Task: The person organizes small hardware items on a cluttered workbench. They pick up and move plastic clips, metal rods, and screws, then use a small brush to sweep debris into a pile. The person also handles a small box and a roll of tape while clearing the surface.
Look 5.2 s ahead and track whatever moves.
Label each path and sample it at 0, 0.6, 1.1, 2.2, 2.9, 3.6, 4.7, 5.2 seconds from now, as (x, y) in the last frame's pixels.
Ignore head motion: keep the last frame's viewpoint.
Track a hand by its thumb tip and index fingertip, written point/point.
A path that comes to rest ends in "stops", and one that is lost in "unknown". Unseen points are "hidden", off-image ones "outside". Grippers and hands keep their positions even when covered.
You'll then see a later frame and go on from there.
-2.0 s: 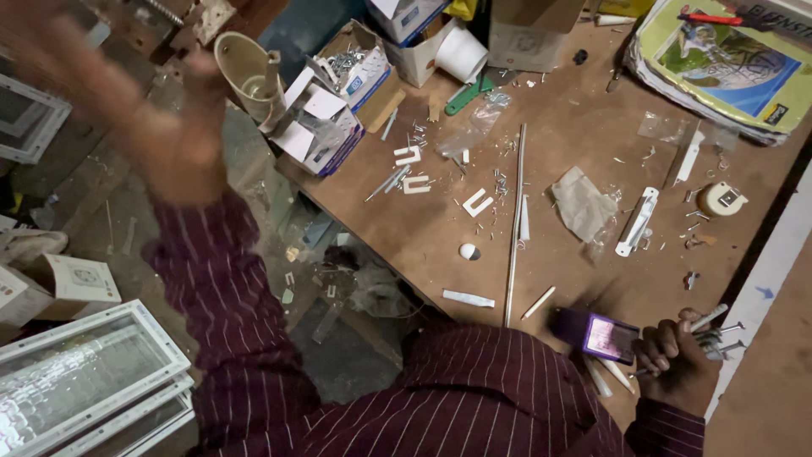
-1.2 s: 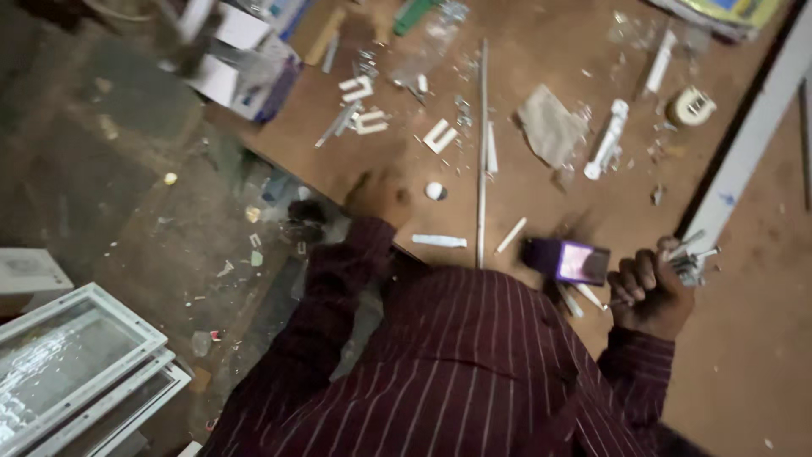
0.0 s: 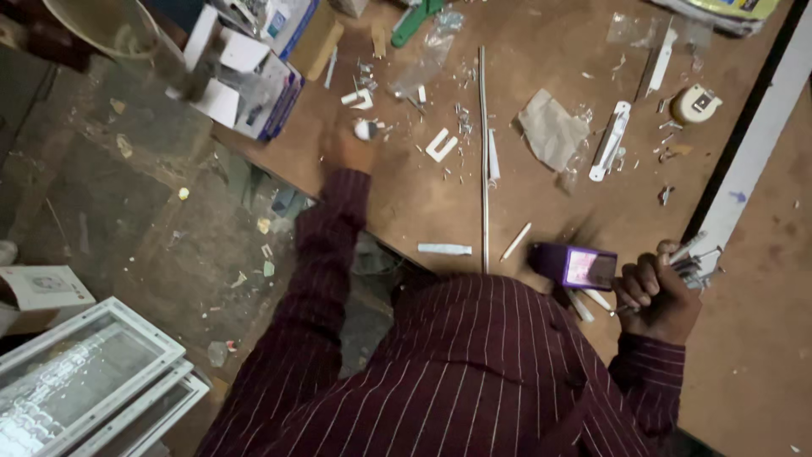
bunch of screws with grey wall plugs: (690, 263) (690, 257) (681, 253) (686, 256) (617, 278) (613, 284) (807, 245) (674, 146)
long screw with grey wall plug: (338, 127) (338, 127) hidden (397, 137) (628, 251) (616, 278) hidden hidden
grey wall plug: (494, 155) (494, 155) (494, 155) (494, 155) (494, 155) (494, 155) (494, 155) (510, 151)
white window latch: (610, 141) (610, 141) (610, 141) (610, 141) (610, 141) (610, 141) (610, 141) (646, 145)
left hand: (374, 127)/(362, 114) outside (350, 120)/(330, 108) (395, 151)/(383, 150) (587, 266)/(592, 259) (576, 303)/(570, 297) (523, 174)/(489, 135) (510, 163)/(503, 150)
right hand: (666, 259)/(661, 259) (668, 253)/(666, 252) (658, 249)/(655, 245) (662, 259)/(656, 255) (588, 286)/(584, 267) (590, 309)/(585, 280) (747, 231)/(773, 235) (639, 163)/(669, 162)

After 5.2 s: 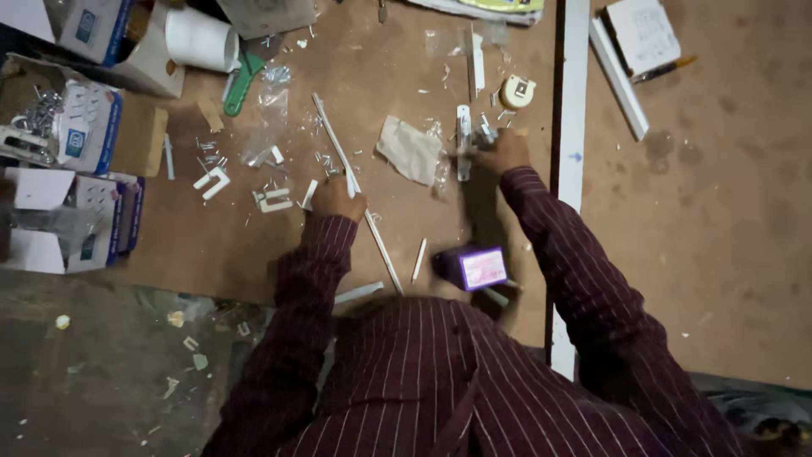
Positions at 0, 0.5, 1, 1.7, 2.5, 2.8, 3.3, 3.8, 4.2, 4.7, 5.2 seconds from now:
bunch of screws with grey wall plugs: (487, 132) (475, 113) (496, 18) (492, 11) (515, 10) (507, 17) (502, 25) outside outside outside outside
grey wall plug: (351, 184) (348, 171) (334, 195) (319, 192) (310, 209) (310, 208) (305, 210) (301, 219) (298, 213) (294, 209) (294, 203)
white window latch: (464, 140) (451, 127) (477, 11) (480, 0) (506, 2) (498, 9) (485, 14) outside hidden hidden hidden
left hand: (357, 194)/(347, 184) (356, 180)/(348, 173) (341, 198)/(341, 203) (326, 195)/(315, 183) (319, 213)/(313, 210) (319, 213)/(313, 214) (314, 212)/(310, 213) (314, 220)/(307, 223) (310, 216)/(305, 221) (303, 211)/(300, 217) (304, 207)/(299, 213)
right hand: (466, 155)/(489, 146) (463, 137)/(488, 130) (475, 42)/(505, 32) (476, 31)/(506, 44) (497, 42)/(536, 20) (505, 53)/(529, 24) (489, 43)/(510, 44) outside outside outside outside

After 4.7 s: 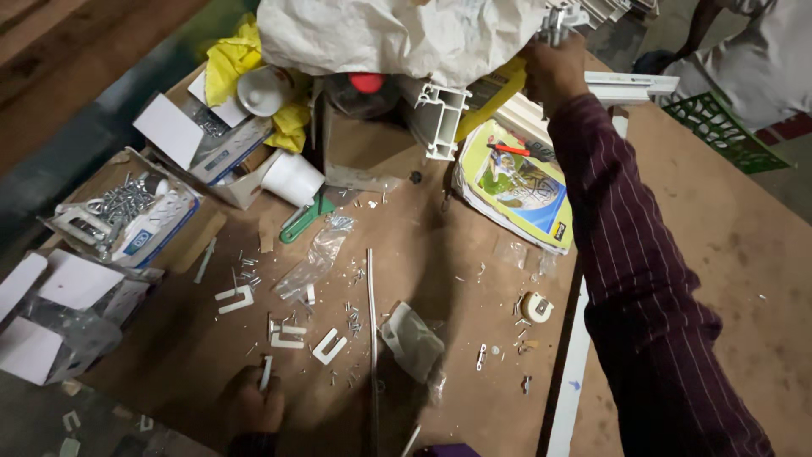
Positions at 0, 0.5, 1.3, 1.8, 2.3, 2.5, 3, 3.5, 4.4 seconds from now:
bunch of screws with grey wall plugs: (558, 24) (583, 162) (532, 58) (549, 5) hidden hidden hidden hidden hidden
grey wall plug: (266, 372) (272, 371) (278, 369) (274, 357) (276, 353) (276, 359) (280, 370) (301, 419) outside
crumpled whitish wrapper: (412, 341) (412, 341) (412, 341) (412, 341) (412, 341) (412, 341) (412, 341) (385, 365) outside
left hand: (275, 374)/(268, 378) (279, 377)/(270, 379) (285, 369)/(278, 370) (283, 360)/(274, 365) (284, 356)/(276, 360) (286, 358)/(278, 364) (288, 369)/(281, 368) (310, 420)/(304, 409) outside
right hand: (529, 49)/(525, 54) (547, 170)/(556, 176) (531, 11)/(535, 19) (523, 13)/(530, 12) (528, 30)/(544, 10) (528, 27)/outside (488, 328)/(488, 313) (396, 409)/(399, 363) outside

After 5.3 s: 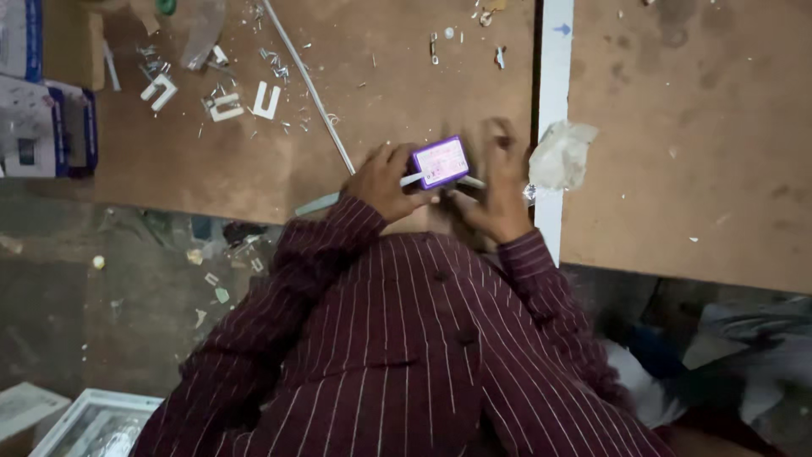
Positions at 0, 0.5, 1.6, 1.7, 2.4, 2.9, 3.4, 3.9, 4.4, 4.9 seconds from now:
grey wall plug: (411, 179) (310, 225) (130, 281) (146, 295) (201, 290) (202, 263) (183, 201) (198, 143) (75, 21) (110, 47)
small purple box: (439, 164) (408, 146) outside outside outside outside outside outside outside hidden
white U-shaped plastic clip: (159, 91) (159, 91) (159, 91) (159, 91) (159, 91) (159, 91) (159, 91) (159, 91) (127, 29) (160, 57)
left hand: (432, 200)/(414, 147) (342, 217)/(315, 201) (138, 260)/(126, 264) (151, 275)/(144, 283) (201, 275)/(205, 283) (204, 252)/(208, 256) (186, 190)/(180, 188) (206, 135)/(200, 136) (106, 36)/(55, 23) (131, 50)/(112, 54)
right hand: (452, 192)/(483, 118) (403, 178)/(396, 121) outside outside outside (174, 5)/outside (391, 128)/(397, 95) (452, 143)/(460, 126) stops

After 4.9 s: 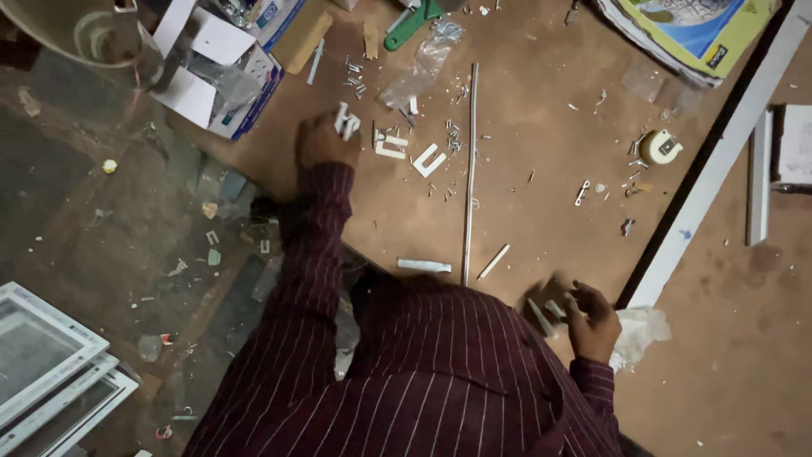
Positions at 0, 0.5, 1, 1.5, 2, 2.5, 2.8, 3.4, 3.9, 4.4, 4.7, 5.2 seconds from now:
grey wall plug: (340, 117) (365, 168) (361, 187) (347, 180) (311, 201) (319, 206) (319, 206) (332, 198) (377, 179) (356, 179) (338, 183) (310, 188)
white U-shaped plastic clip: (350, 126) (369, 174) (375, 199) (368, 193) (334, 228) (336, 242) (331, 241) (337, 234) (388, 223) (374, 216) (365, 211) (340, 220)
white U-shaped plastic clip: (429, 160) (429, 160) (417, 161) hidden hidden hidden hidden (435, 158) (405, 207) (376, 215) (371, 208) (342, 219)
left hand: (355, 125)/(337, 121) (372, 180)/(367, 172) (378, 199)/(379, 198) (370, 195)/(363, 183) (331, 220)/(326, 206) (331, 226)/(330, 222) (329, 228)/(326, 222) (342, 219)/(339, 215) (373, 198)/(386, 193) (384, 193)/(410, 210) (344, 181)/(364, 180) (319, 188)/(333, 197)
right hand: (569, 297)/(577, 284) (478, 218)/(485, 194) (416, 186)/(407, 148) (430, 175)/(436, 153) (392, 143)/(383, 124) (384, 156)/(380, 108) (388, 157)/(389, 139) (425, 167)/(420, 157) (402, 224)/(404, 206) (378, 239)/(378, 182) (370, 233)/(367, 183) (412, 162)/(407, 126)

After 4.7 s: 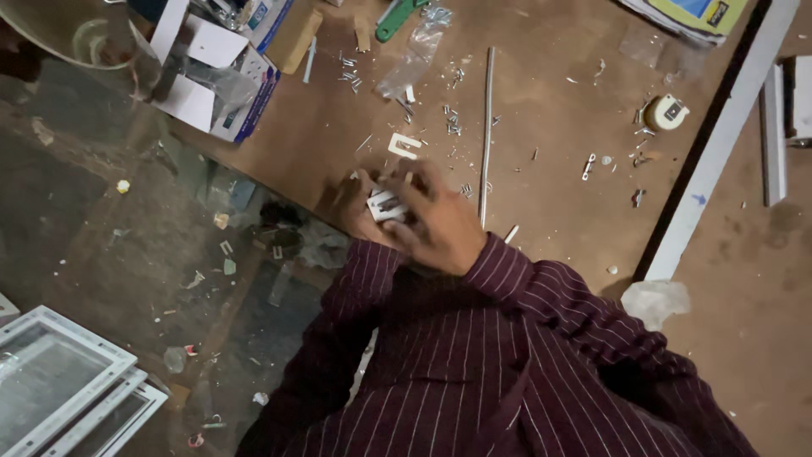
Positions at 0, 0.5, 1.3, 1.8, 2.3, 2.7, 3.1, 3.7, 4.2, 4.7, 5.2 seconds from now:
grey wall plug: (354, 181) (327, 189) (357, 183) (416, 193) (481, 204) (429, 177) (439, 173) (434, 161) (439, 157) (427, 152) (381, 172)
white U-shaped plastic clip: (382, 207) (356, 213) (383, 212) (432, 227) (487, 244) (444, 216) (446, 217) (446, 203) (455, 196) (441, 191) (401, 207)
white U-shaped plastic clip: (387, 203) (357, 211) (385, 211) (434, 227) (489, 244) (446, 216) (448, 217) (448, 202) (456, 195) (443, 190) (402, 206)
white U-shaped plastic clip: (405, 146) (412, 145) (443, 166) (452, 236) (477, 246) (436, 219) (437, 221) (437, 208) (449, 201) (437, 196) (397, 211)
cream tape measure: (666, 113) (666, 113) (666, 113) (666, 113) (666, 113) (678, 126) (667, 126) (696, 67) (704, 62) outside hidden
small clear plastic bag: (641, 47) (641, 47) (641, 47) (641, 47) (641, 47) (641, 47) (641, 47) (641, 47) outside outside hidden
left hand: (360, 179)/(379, 176) (335, 188)/(350, 196) (364, 185)/(377, 190) (438, 215)/(438, 218) (491, 214)/(513, 220) (446, 178)/(457, 185) (456, 179)/(463, 189) (449, 163)/(458, 170) (457, 160)/(470, 166) (445, 158)/(459, 162) (404, 161)/(412, 169)
right hand: (391, 229)/(385, 179) (425, 153)/(416, 117) (445, 170)/(454, 157) (489, 247)/(482, 220) (585, 165)/(615, 128) (656, 137)/(689, 114) (646, 134)/(678, 125) (679, 71)/(727, 54) (689, 64)/(710, 51) outside outside

